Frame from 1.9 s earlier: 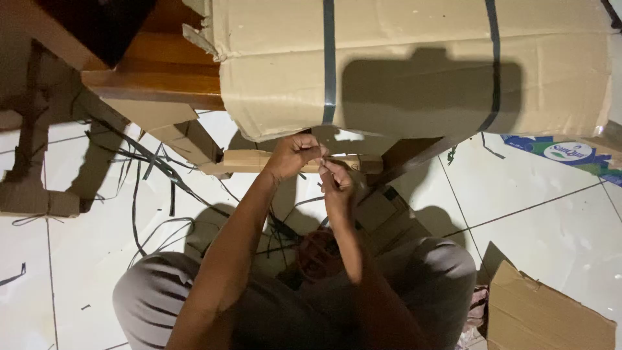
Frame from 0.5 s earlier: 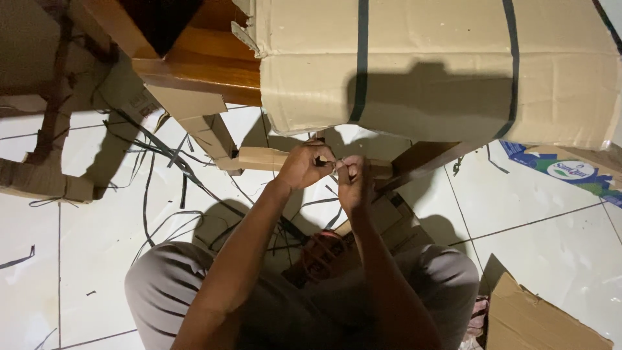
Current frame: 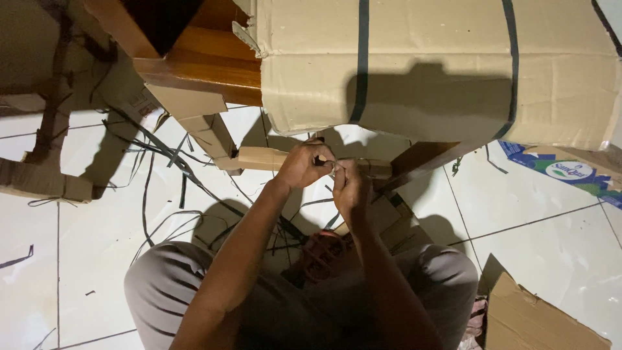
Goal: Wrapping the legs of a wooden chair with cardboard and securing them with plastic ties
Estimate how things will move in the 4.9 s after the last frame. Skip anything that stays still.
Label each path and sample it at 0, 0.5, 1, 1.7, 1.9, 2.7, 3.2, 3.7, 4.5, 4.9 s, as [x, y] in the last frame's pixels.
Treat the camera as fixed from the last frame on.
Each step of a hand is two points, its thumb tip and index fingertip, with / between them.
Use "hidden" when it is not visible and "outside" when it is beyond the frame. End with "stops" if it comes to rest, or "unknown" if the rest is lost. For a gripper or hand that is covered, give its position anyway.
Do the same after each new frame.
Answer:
black plastic tie strip: hidden hidden hidden hidden hidden hidden hidden [339, 209] [327, 202] [330, 214]
left hand: [331, 166]/[331, 161] [330, 166]/[332, 162] [332, 166]/[331, 164] [328, 163]/[330, 161] [330, 167]/[330, 161] [329, 164]/[328, 162] [335, 174]/[338, 162] [313, 205]/[312, 202] [319, 208]/[318, 205] [328, 221]/[327, 218]
right hand: [338, 169]/[336, 168] [341, 167]/[338, 168] [338, 166]/[335, 167] [338, 185]/[334, 184] [339, 184]/[333, 183] [329, 198]/[324, 192] [331, 211]/[326, 210] [342, 209]/[342, 205] [332, 205]/[330, 204] [339, 203]/[337, 207]

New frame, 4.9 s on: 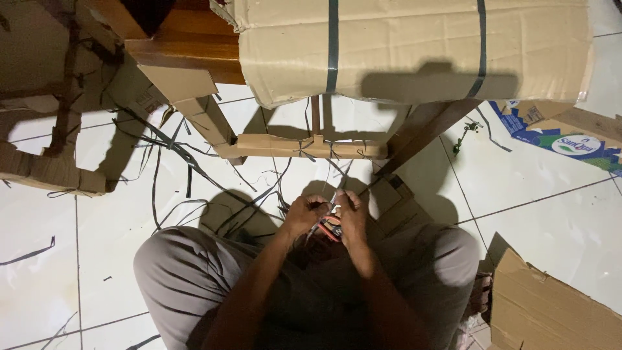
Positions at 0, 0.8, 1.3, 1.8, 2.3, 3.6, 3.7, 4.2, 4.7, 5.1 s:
orange-handled scissors: [326, 226] [326, 226] [326, 226] [307, 228] [313, 228] [335, 206] [334, 202] [333, 191] [333, 193] [329, 214]
black plastic tie strip: [331, 202] [319, 194] [317, 196] [282, 178] [305, 191] [297, 184] [296, 185] [298, 187] [295, 186] [290, 194]
left hand: [330, 209]/[329, 207] [322, 200]/[323, 200] [309, 186]/[312, 193] [281, 176]/[290, 181] [323, 184]/[322, 183] [305, 183]/[310, 181] [306, 183]/[310, 182] [311, 180]/[312, 184] [305, 181]/[308, 182] [298, 192]/[302, 189]
right hand: [340, 192]/[338, 195] [324, 196]/[325, 204] [325, 201]/[324, 205] [316, 228]/[318, 220] [321, 245]/[321, 229] [335, 214]/[330, 213] [334, 209]/[329, 209] [334, 203]/[329, 199] [333, 203]/[328, 201] [330, 227]/[336, 220]

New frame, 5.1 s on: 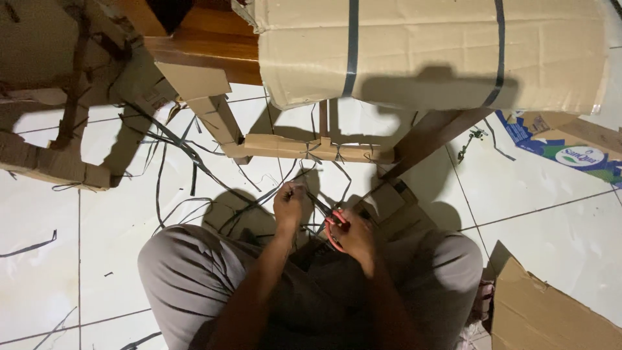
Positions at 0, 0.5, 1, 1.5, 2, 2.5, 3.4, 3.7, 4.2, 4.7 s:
orange-handled scissors: [328, 214] [328, 228] [331, 221] stops
black plastic tie strip: [292, 192] [314, 207] [305, 211] [286, 168] [262, 139] [254, 143] [264, 114] [256, 140] [257, 142] [248, 147]
left hand: [299, 191]/[304, 188] [312, 194]/[315, 188] [277, 182]/[300, 190] [263, 141]/[266, 155] [257, 138]/[261, 149] [248, 137]/[248, 143] [248, 140]/[252, 136] [251, 143]/[255, 138] [251, 144]/[256, 144] [251, 156]/[252, 158]
right hand: [330, 226]/[336, 220] [331, 216]/[331, 213] [317, 215]/[311, 221] [313, 176]/[310, 173] [261, 118]/[264, 122] [252, 132]/[257, 139] [280, 111]/[274, 104] [241, 126]/[253, 135] [239, 121]/[259, 142] [236, 116]/[255, 141]

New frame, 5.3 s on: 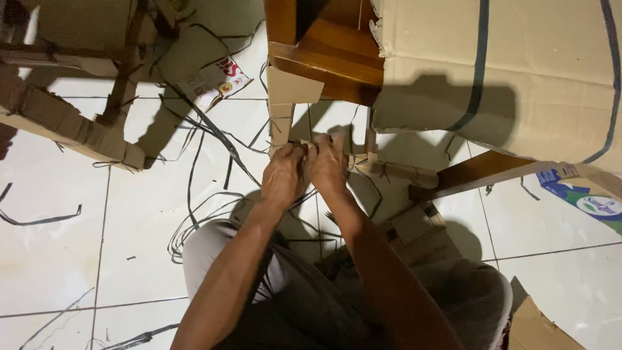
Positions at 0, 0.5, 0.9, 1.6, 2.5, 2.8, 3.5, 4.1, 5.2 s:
black plastic tie strip: [304, 147] [305, 147] [304, 149] [306, 159] [313, 162] [312, 161] [313, 163] [305, 165] [311, 169]
left hand: [300, 156]/[305, 148] [298, 159]/[303, 156] [292, 154]/[303, 150] [308, 151]/[306, 162] [311, 161]/[310, 166] [307, 161]/[309, 164] [301, 170]/[311, 162] [298, 168]/[300, 167] [306, 164]/[310, 167]
right hand: [309, 145]/[315, 140] [312, 143]/[309, 141] [310, 157]/[305, 154] [307, 166]/[304, 164] [313, 167]/[306, 170] [311, 165]/[310, 171] [314, 170]/[307, 174] [310, 167]/[306, 172] [309, 190]/[307, 179]

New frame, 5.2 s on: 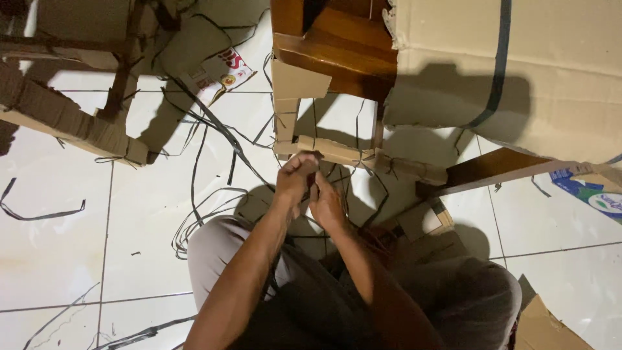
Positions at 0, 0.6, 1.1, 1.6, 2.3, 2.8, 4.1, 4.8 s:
black plastic tie strip: [317, 165] [315, 163] [311, 163] [313, 158] stops
left hand: [312, 160]/[316, 163] [313, 175]/[312, 177] [311, 172]/[309, 181] [302, 169]/[305, 166] [307, 165]/[307, 174] [301, 167]/[308, 159] [307, 169]/[308, 165] [307, 169]/[309, 162]
right hand: [316, 187]/[313, 175] [321, 162]/[320, 162] [312, 163]/[314, 161] [324, 162]/[321, 159] [319, 142]/[311, 148] [322, 145]/[314, 151] [314, 158]/[314, 160] [328, 156]/[322, 165]

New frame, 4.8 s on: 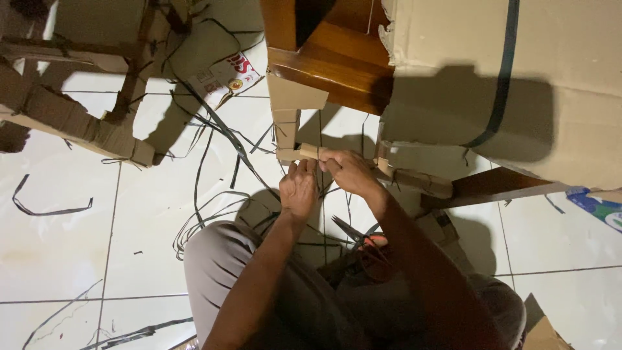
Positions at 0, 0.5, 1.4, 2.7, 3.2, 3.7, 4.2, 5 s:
left hand: [311, 173]/[313, 167] [310, 180]/[311, 176] [309, 162]/[316, 163] [310, 158]/[311, 155] [310, 157]/[311, 156] [306, 156]/[307, 151] [309, 161]/[312, 161] [307, 158]/[310, 163]
right hand: [332, 161]/[325, 170] [327, 159]/[321, 157] [317, 164]/[317, 164] [317, 155]/[320, 151] [320, 157]/[317, 155] [317, 158]/[317, 158] [316, 158]/[318, 158] [327, 174]/[324, 175]

